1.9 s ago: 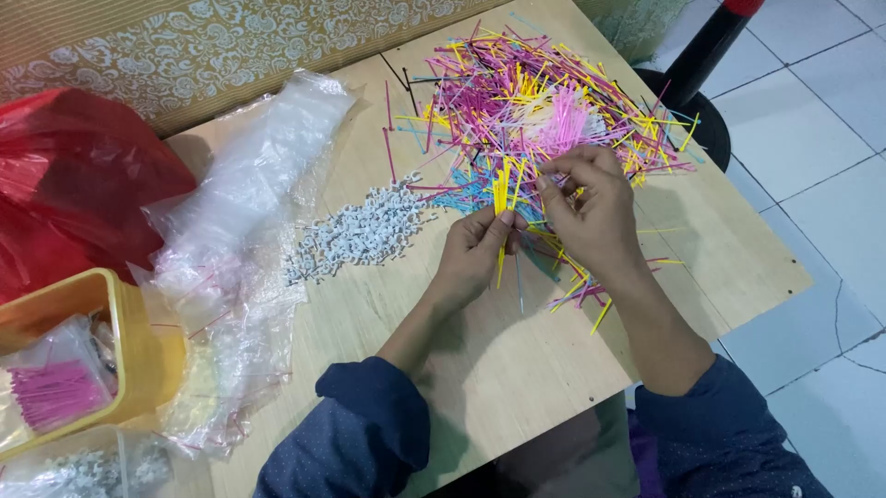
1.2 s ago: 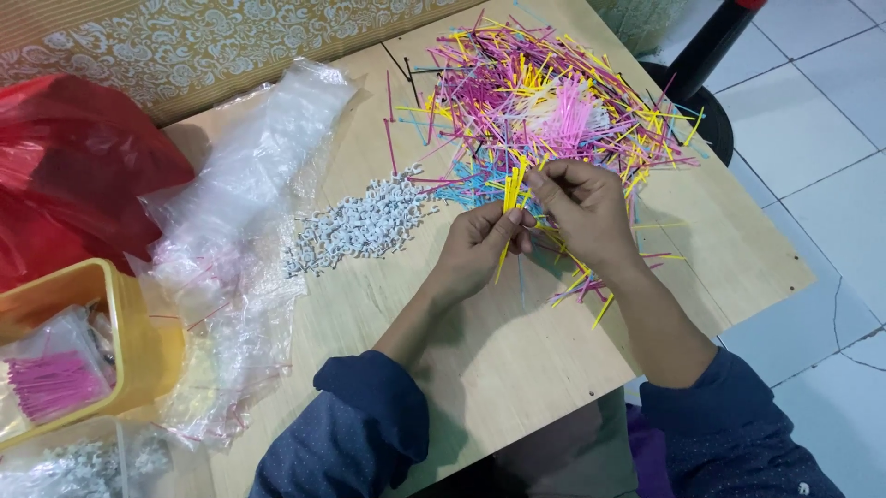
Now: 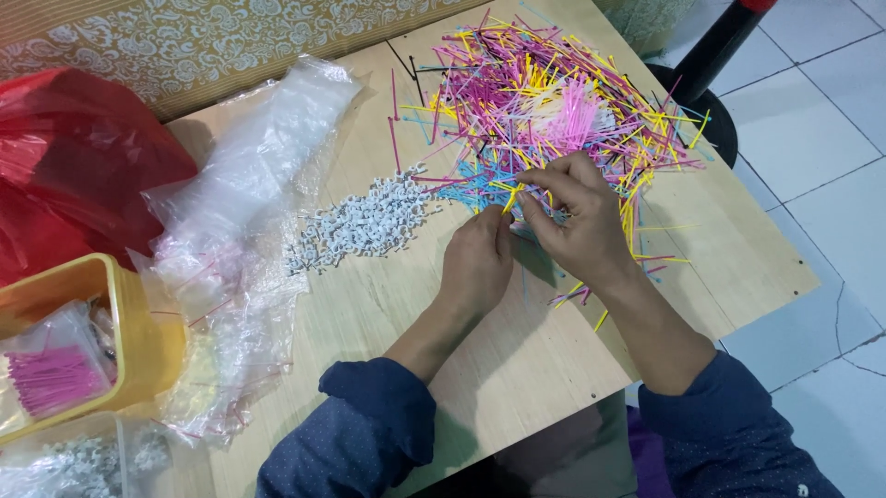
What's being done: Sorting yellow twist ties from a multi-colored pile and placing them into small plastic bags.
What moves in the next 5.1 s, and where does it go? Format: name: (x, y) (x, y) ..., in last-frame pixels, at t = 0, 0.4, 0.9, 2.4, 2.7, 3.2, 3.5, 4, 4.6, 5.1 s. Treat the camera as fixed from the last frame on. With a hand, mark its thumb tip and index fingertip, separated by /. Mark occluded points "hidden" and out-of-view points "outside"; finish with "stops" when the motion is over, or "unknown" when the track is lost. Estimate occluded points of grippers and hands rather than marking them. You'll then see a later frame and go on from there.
bunch of yellow twist ties: (508, 205) (503, 206) (499, 203) (464, 204) (473, 222) (378, 343) (325, 353) (356, 328) (395, 316) (395, 316)
left hand: (503, 220)/(510, 225) (499, 221)/(508, 227) (495, 220)/(503, 231) (473, 192)/(495, 196) (486, 219)/(506, 230) (438, 290)/(444, 309) (418, 314)/(403, 318) (409, 297)/(399, 301) (485, 215)/(478, 213) (482, 195)/(494, 197)
right hand: (524, 190)/(517, 176) (520, 194)/(510, 185) (559, 170)/(549, 174) (495, 244)/(518, 234) (498, 212)/(487, 218) (413, 276)/(432, 291) (405, 277)/(418, 284) (442, 252)/(442, 239) (526, 190)/(522, 194) (529, 145)/(528, 142)

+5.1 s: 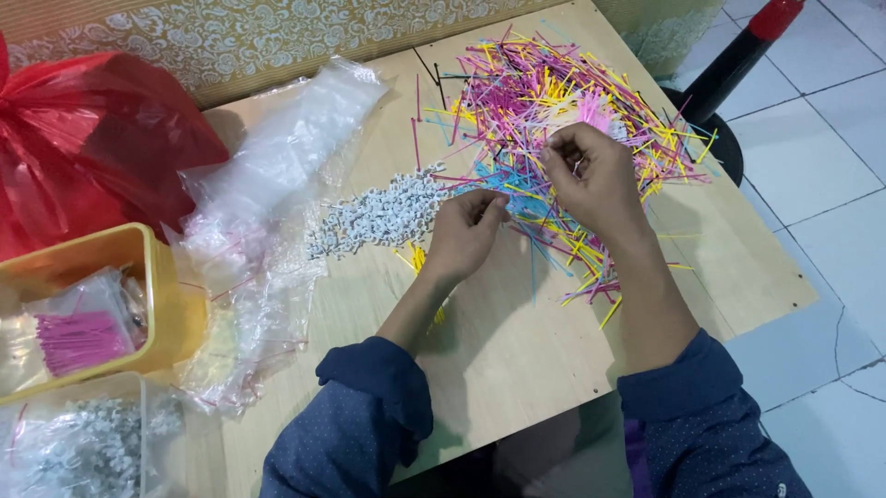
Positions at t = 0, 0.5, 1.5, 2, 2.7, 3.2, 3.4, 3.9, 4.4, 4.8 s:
bunch of yellow twist ties: hidden hidden (514, 194) (515, 202) (486, 194) (485, 202) (487, 197) (501, 193) (496, 193) (498, 186)
left hand: (500, 198)/(511, 201) (478, 176)/(494, 183) (496, 196)/(505, 194) (499, 199)/(509, 197) (466, 176)/(487, 180) (471, 179)/(488, 182) (477, 182)/(488, 177) (505, 173)/(508, 166) (486, 172)/(502, 171) (499, 179)/(507, 179)
right hand: (547, 153)/(546, 150) (530, 196)/(517, 181) (555, 202)/(563, 207) (578, 168)/(582, 180) (525, 207)/(524, 197) (535, 181)/(535, 174) (525, 182)/(522, 173) (508, 188)/(504, 188) (517, 175)/(511, 177) (513, 169)/(512, 177)

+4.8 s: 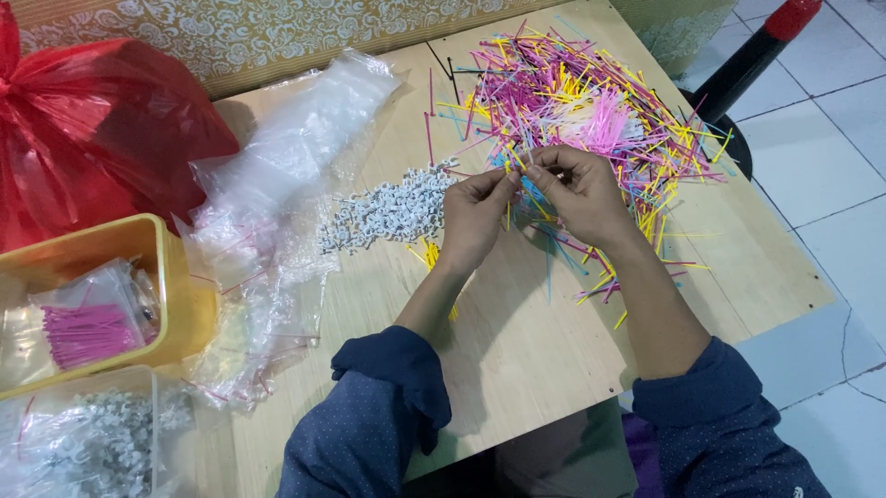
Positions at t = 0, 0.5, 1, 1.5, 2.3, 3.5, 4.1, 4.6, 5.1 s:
bunch of yellow twist ties: (514, 180) (509, 172) (482, 175) (473, 161) (479, 163) (487, 165) (468, 164) stops
left hand: (515, 174)/(522, 174) (511, 165)/(511, 163) (470, 158)/(486, 156) (472, 169)/(490, 165) (482, 172)/(498, 171) (490, 170)/(506, 171) (468, 171)/(489, 174) stops
right hand: (530, 163)/(527, 171) (527, 169)/(525, 173) (549, 154)/(549, 126) (573, 210)/(560, 205) (552, 163)/(548, 158) (499, 174)/(501, 165) (515, 203)/(500, 197) (523, 185)/(518, 183) (516, 209)/(522, 202)

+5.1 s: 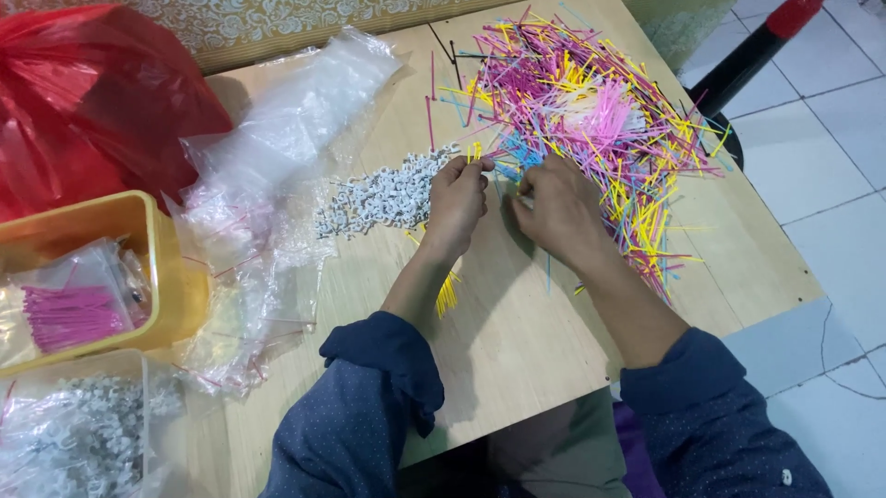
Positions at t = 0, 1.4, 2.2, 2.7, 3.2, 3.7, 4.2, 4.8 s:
bunch of yellow twist ties: (473, 155) (523, 173) (505, 173) (475, 154) (523, 173) (505, 151) (447, 252) (464, 251)
left hand: (476, 164)/(494, 166) (511, 182)/(513, 170) (502, 153)/(522, 160) (465, 131)/(483, 133) (508, 189)/(531, 210) (493, 150)/(519, 147) (434, 276)/(436, 239) (436, 294)/(445, 287)
right hand: (519, 203)/(526, 196) (553, 161)/(548, 153) (534, 155)/(514, 149) (490, 198)/(486, 207) (527, 172)/(534, 204) (504, 181)/(485, 184) (489, 244)/(496, 260) (467, 268)/(470, 277)

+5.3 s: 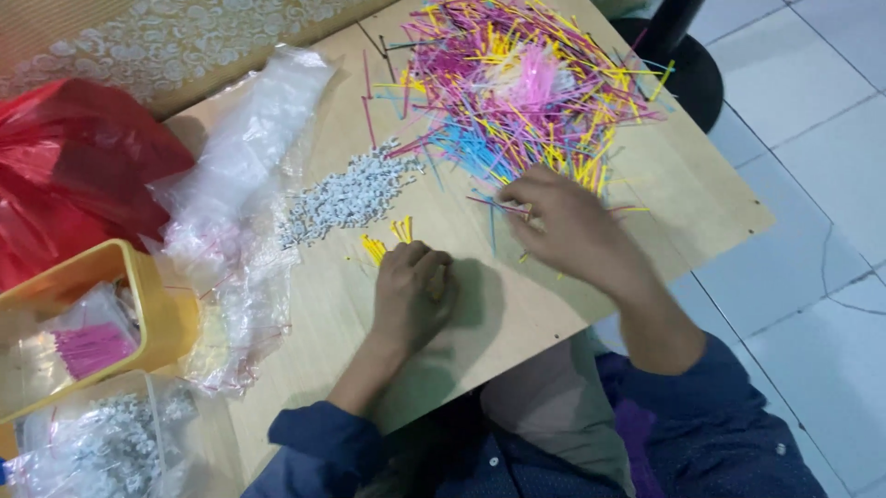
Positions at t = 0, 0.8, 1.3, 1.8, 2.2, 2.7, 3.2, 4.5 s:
bunch of yellow twist ties: hidden hidden hidden (498, 110) (483, 106) (474, 102) (458, 105) (467, 96)
left hand: (447, 274)/(449, 266) (524, 199)/(509, 166) (514, 177)/(477, 145) (505, 114)/(488, 116) (482, 105)/(488, 120) (468, 101)/(474, 124) (439, 88)/(449, 100) (448, 87)/(451, 107)
right hand: (514, 218)/(499, 200) (539, 167)/(534, 163) (525, 121)/(524, 121) (508, 126)/(505, 134) (506, 124)/(497, 125) (488, 102)/(482, 108) (508, 92)/(490, 92) (505, 57)/(505, 62)

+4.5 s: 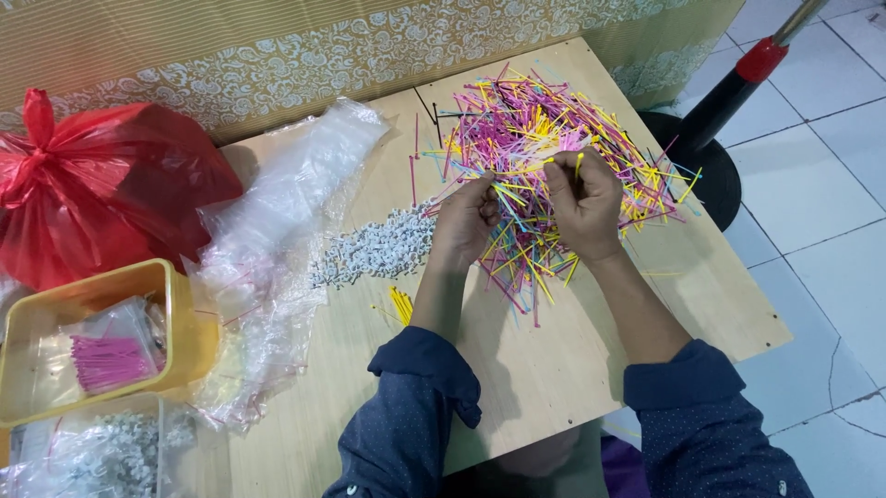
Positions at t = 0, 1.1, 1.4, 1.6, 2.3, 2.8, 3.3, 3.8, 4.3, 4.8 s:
bunch of yellow twist ties: (509, 184) (522, 189) (519, 187) (516, 189) (523, 189) (525, 186) (526, 187) (517, 183) (532, 182) (516, 185)
left hand: (492, 170)/(492, 188) (523, 191)/(532, 207) (511, 190)/(524, 209) (509, 188)/(522, 204) (514, 193)/(524, 207) (517, 184)/(508, 171) (525, 190)/(528, 184) (493, 180)/(511, 182) (526, 181)/(533, 171) (518, 178)/(525, 172)
right hand: (551, 161)/(549, 164) (524, 186)/(527, 182) (528, 177)/(529, 184) (542, 169)/(546, 166) (521, 192)/(522, 187) (533, 178)/(529, 181) (534, 175)/(536, 171) (534, 179)/(519, 186) (543, 180)/(528, 207) (530, 193)/(526, 216)

